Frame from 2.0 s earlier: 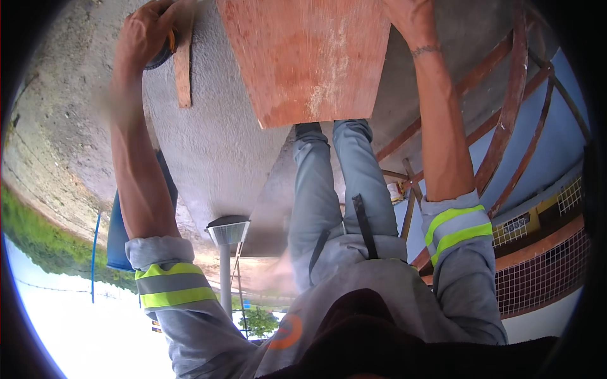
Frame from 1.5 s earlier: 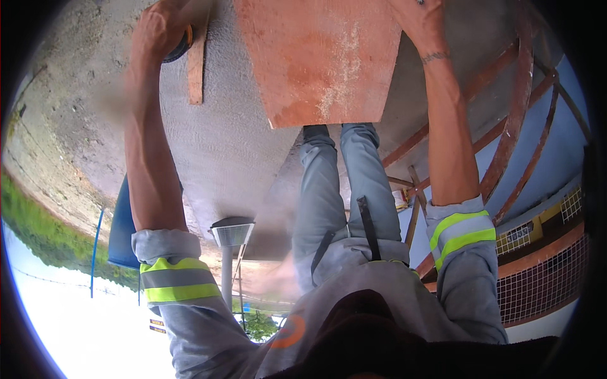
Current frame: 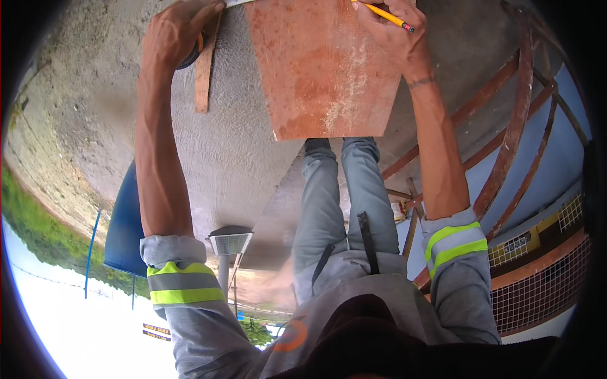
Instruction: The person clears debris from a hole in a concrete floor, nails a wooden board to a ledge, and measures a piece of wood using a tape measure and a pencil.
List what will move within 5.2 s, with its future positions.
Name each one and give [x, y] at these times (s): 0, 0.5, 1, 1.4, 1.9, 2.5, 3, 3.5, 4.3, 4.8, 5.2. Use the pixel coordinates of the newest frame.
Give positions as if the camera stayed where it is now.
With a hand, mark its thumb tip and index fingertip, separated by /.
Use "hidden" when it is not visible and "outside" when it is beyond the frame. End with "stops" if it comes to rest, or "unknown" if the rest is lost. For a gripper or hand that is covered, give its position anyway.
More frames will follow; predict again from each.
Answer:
yellow and black tape measure: [194, 50] [195, 50] [194, 50] [195, 48] [243, 120] [263, 158] [272, 161] stops
yellow pencil: [384, 14] [377, 16] [378, 14] [377, 15] [444, 123] [391, 138] [381, 151] [385, 146] stops
left hand: [217, 10]/[202, 16] [218, 10]/[202, 15] [217, 9]/[201, 15] [217, 9]/[201, 17] [261, 87]/[244, 87] [278, 132]/[264, 134] [280, 131]/[267, 128] [277, 131]/[266, 127] stops
right hand: [363, 5]/[371, 4] [361, 6]/[368, 5] [361, 5]/[368, 5] [362, 3]/[370, 3] [434, 101]/[430, 87] [383, 129]/[382, 126] [375, 142]/[374, 133] [371, 137]/[376, 136] stops

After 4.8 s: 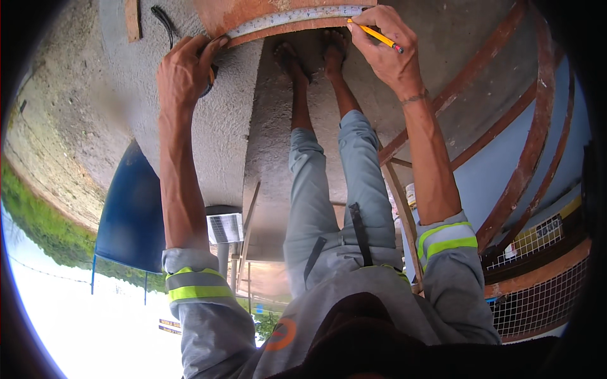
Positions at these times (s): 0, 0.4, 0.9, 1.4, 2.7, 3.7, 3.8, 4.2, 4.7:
yellow pencil: [377, 36] [376, 35] [376, 35] [376, 34] [407, 24] [343, 35] stops
right hand: [358, 25]/[364, 22] [356, 25]/[364, 22] [355, 24]/[364, 22] [352, 24]/[358, 21] [388, 7]/[389, 4] [321, 24]/[329, 21] stops

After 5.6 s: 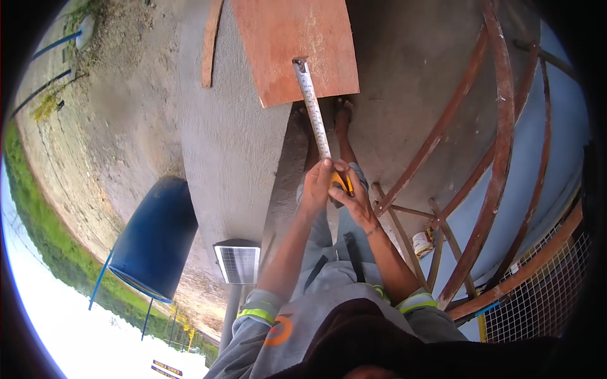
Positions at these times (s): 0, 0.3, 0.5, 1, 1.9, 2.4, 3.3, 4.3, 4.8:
yellow and black tape measure: [340, 184] [346, 164] [347, 161] [341, 152] stops
left hand: [325, 158]/[341, 167] [328, 104]/[334, 109] [317, 49]/[315, 57] [308, 2]/outside [312, 8]/outside [318, 43]/[317, 8] [326, 73]/[320, 31] [323, 55]/[314, 11] [313, 27]/outside
right hand: [338, 183]/[341, 161] [339, 166]/[345, 146] [341, 162]/[347, 146] [333, 156]/[337, 147] [337, 159]/[336, 151] [336, 157]/[334, 150] [346, 154]/[338, 147] stops

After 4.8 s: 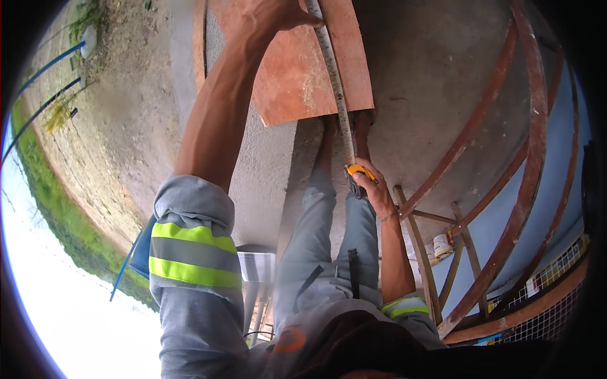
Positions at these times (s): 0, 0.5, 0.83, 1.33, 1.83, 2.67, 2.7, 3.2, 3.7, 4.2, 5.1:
yellow and black tape measure: [358, 175] [359, 175] [360, 174] [355, 162] [344, 127] stops
yellow pencil: hidden hidden [371, 174] [367, 165] [361, 129] [354, 2] outside outside outside [345, 34] [361, 115]
right hand: [358, 174]/[355, 162] [360, 176]/[356, 165] [360, 175]/[357, 162] [354, 159]/[356, 147] [351, 119]/[350, 117] [349, 1]/outside outside outside outside outside [360, 112]/[360, 104]

